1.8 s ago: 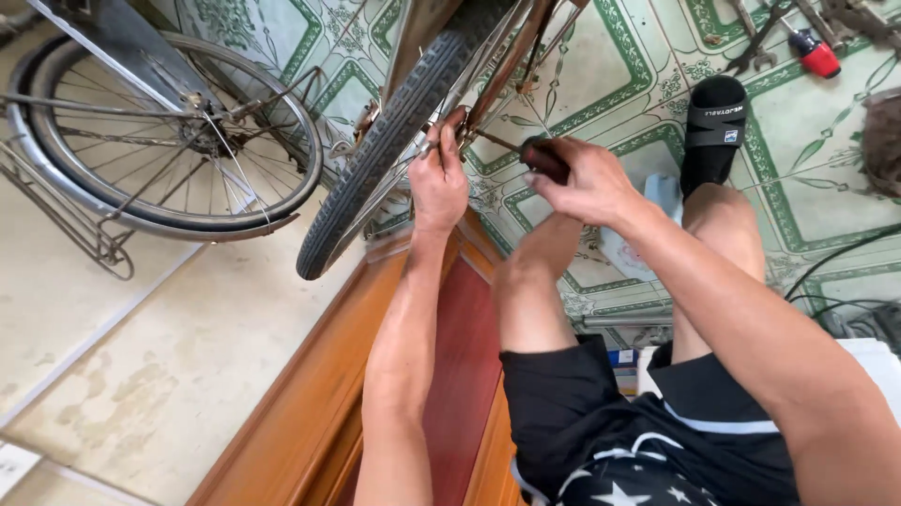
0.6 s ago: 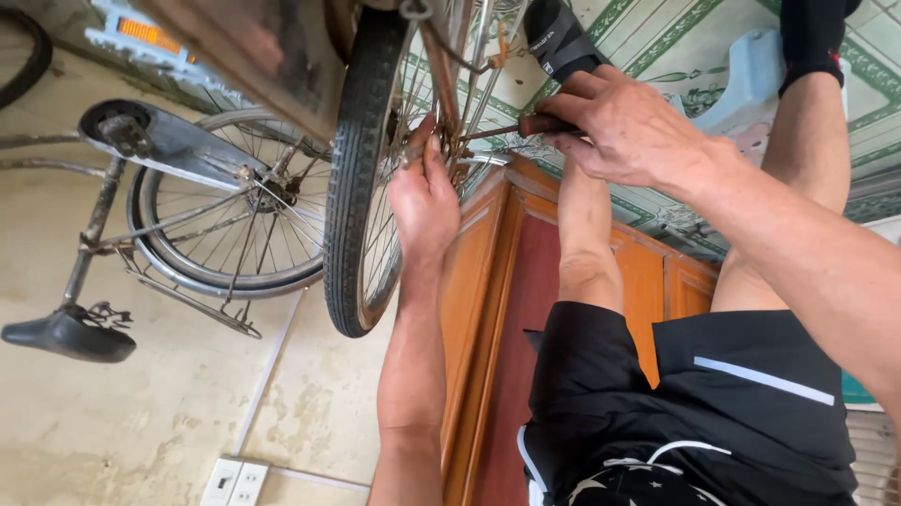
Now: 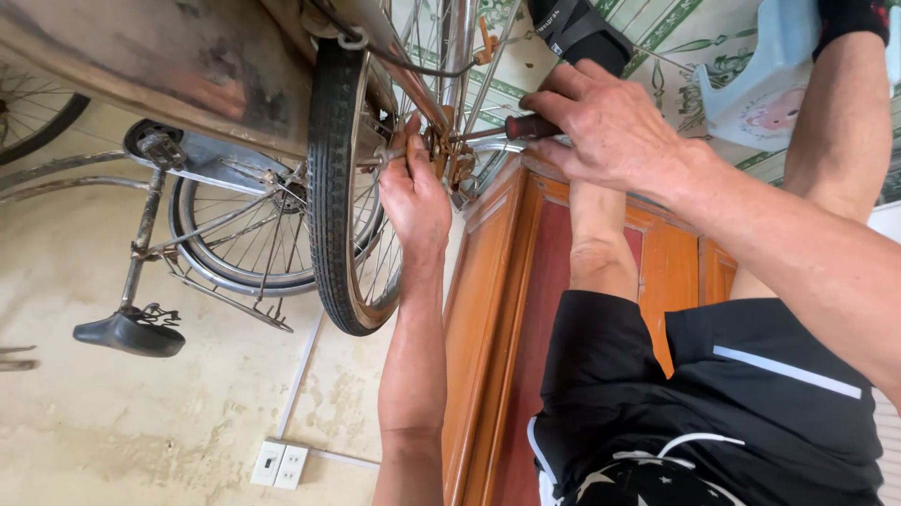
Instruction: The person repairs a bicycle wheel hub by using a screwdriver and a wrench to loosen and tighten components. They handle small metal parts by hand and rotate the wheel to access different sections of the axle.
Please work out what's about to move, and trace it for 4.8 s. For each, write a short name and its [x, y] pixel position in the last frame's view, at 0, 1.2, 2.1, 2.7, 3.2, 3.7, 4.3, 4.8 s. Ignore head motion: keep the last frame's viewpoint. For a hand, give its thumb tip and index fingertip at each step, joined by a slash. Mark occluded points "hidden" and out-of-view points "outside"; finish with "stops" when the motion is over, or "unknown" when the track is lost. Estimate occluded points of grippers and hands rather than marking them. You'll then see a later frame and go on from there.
screwdriver with red and black handle: [515, 129] [523, 139] stops
right hand: [543, 147]/[534, 109] [552, 165]/[541, 118] [556, 158]/[540, 126] [546, 157]/[540, 137] [540, 158]/[543, 134] [538, 157]/[548, 134] [536, 159]/[541, 135] [532, 171]/[535, 127]

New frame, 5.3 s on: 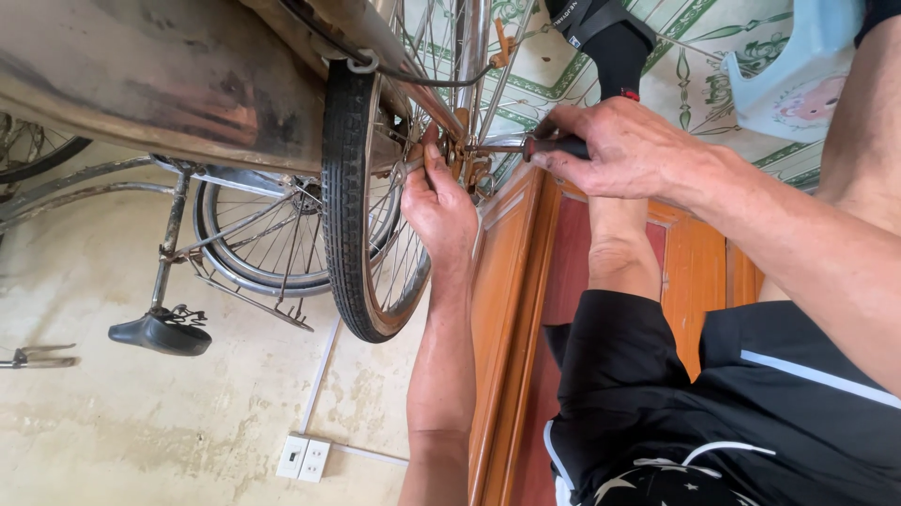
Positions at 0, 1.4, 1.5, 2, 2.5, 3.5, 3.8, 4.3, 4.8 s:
screwdriver with red and black handle: [534, 148] [532, 145] [530, 145] [527, 145] [529, 138] [544, 116] [520, 130] [507, 151] [510, 151]
small silver combination wrench: hidden [403, 180] [399, 185] [407, 204] [436, 219] [455, 249] [439, 250] [396, 215] [402, 207]
left hand: [434, 151]/[437, 132] [418, 156]/[429, 132] [410, 163]/[426, 136] [416, 175]/[426, 149] [436, 193]/[409, 165] [454, 230]/[454, 208] [437, 229]/[433, 207] [407, 192]/[400, 165] [411, 186]/[404, 156]
right hand: [542, 165]/[549, 138] [543, 166]/[549, 145] [541, 165]/[540, 141] [538, 164]/[535, 135] [540, 159]/[535, 129] [526, 142]/[537, 124] [515, 152]/[517, 118] [510, 172]/[513, 149] [512, 170]/[512, 143]

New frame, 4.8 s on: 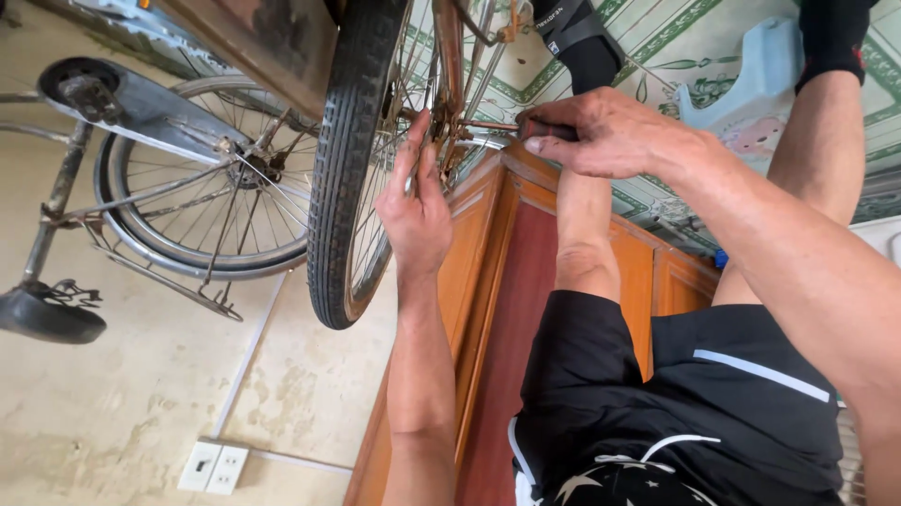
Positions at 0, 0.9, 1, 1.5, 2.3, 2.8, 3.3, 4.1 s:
small silver combination wrench: [412, 176] [411, 176] [410, 174] [409, 172] [404, 167] [397, 162] stops
left hand: [426, 153]/[422, 118] [431, 149]/[430, 117] [431, 148]/[430, 117] [431, 148]/[434, 118] [425, 143]/[435, 120] [420, 137]/[431, 113] [428, 133]/[437, 124] [422, 137]/[427, 117]

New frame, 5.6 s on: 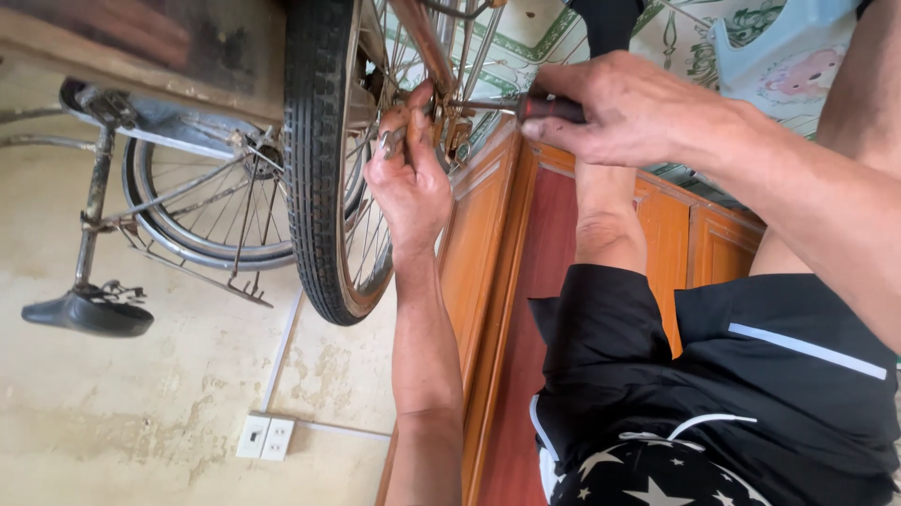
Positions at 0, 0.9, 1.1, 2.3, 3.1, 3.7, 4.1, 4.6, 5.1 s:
screwdriver with red and black handle: [527, 107] [524, 101] [525, 99] [530, 99] [530, 96] [527, 98] [520, 96] [534, 88] [538, 89]
left hand: [418, 118]/[428, 115] [420, 117]/[422, 89] [420, 117]/[421, 85] [416, 112]/[424, 96] [417, 118]/[422, 102] [417, 118]/[422, 98] [411, 122]/[415, 105] [422, 117]/[429, 104] [425, 115]/[433, 109]
right hand: [532, 135]/[544, 102] [529, 111]/[537, 100] [534, 110]/[541, 106] [536, 120]/[542, 82] [539, 120]/[546, 84] [535, 122]/[552, 91] [531, 119]/[538, 80] [542, 116]/[557, 77] [542, 111]/[562, 66]

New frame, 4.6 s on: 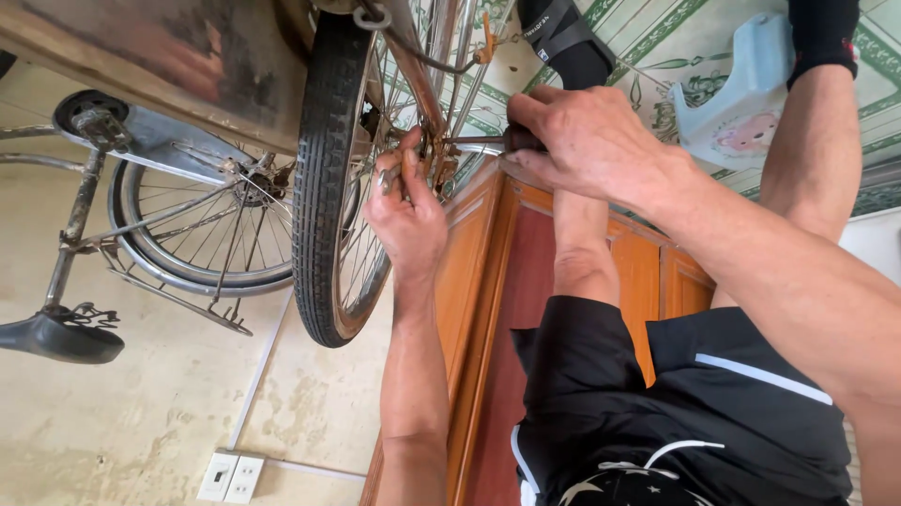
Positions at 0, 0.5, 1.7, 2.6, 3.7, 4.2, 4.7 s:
screwdriver with red and black handle: [512, 139] [516, 140] [503, 121] [619, 101] hidden hidden hidden
small silver combination wrench: [389, 176] [394, 179] [394, 184] [469, 212] outside outside hidden
small rusty bolt: hidden hidden [447, 143] [552, 115] hidden hidden hidden
left hand: [411, 159]/[418, 148] [415, 157]/[422, 152] [414, 159]/[420, 150] [450, 213]/[471, 195] outside outside outside
right hand: [519, 164]/[533, 131] [519, 159]/[537, 122] [458, 141]/[462, 133] [566, 120]/[562, 107] unknown

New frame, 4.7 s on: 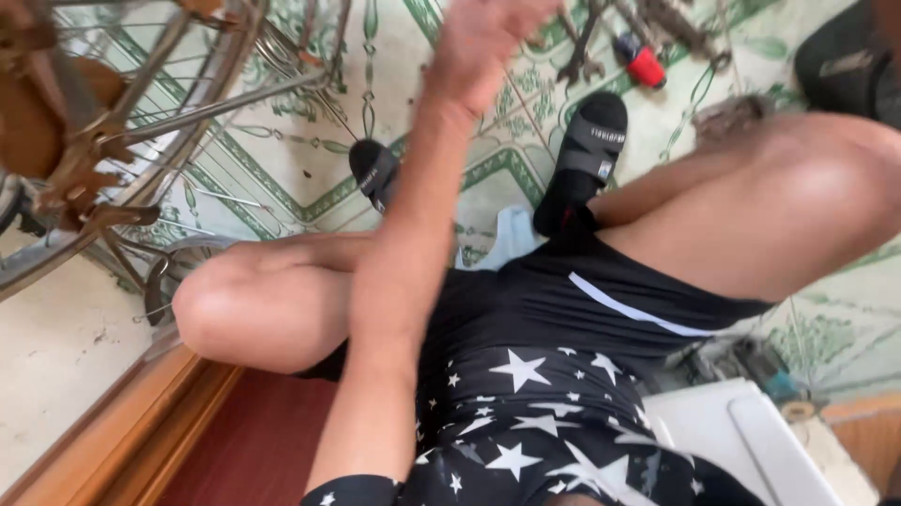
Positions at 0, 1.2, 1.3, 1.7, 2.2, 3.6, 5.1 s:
screwdriver with red and black handle: hidden [578, 113] [576, 113] [573, 121] [584, 132] [604, 123] [612, 140]
small rusty bolt: hidden [509, 115] [508, 113] [513, 116] [523, 127] [541, 124] [546, 151]
left hand: [530, 35]/outside [486, 124]/[462, 111] [485, 127]/[464, 111] [489, 125]/[467, 106] [498, 131]/[478, 108] [513, 130]/[495, 102] [538, 163]/[541, 123]
right hand: [660, 14]/[682, 20] [529, 135]/[534, 122] [526, 136]/[534, 124] [528, 142]/[538, 131] [538, 149]/[548, 136] [556, 140]/[567, 125] [563, 159]/[573, 146]

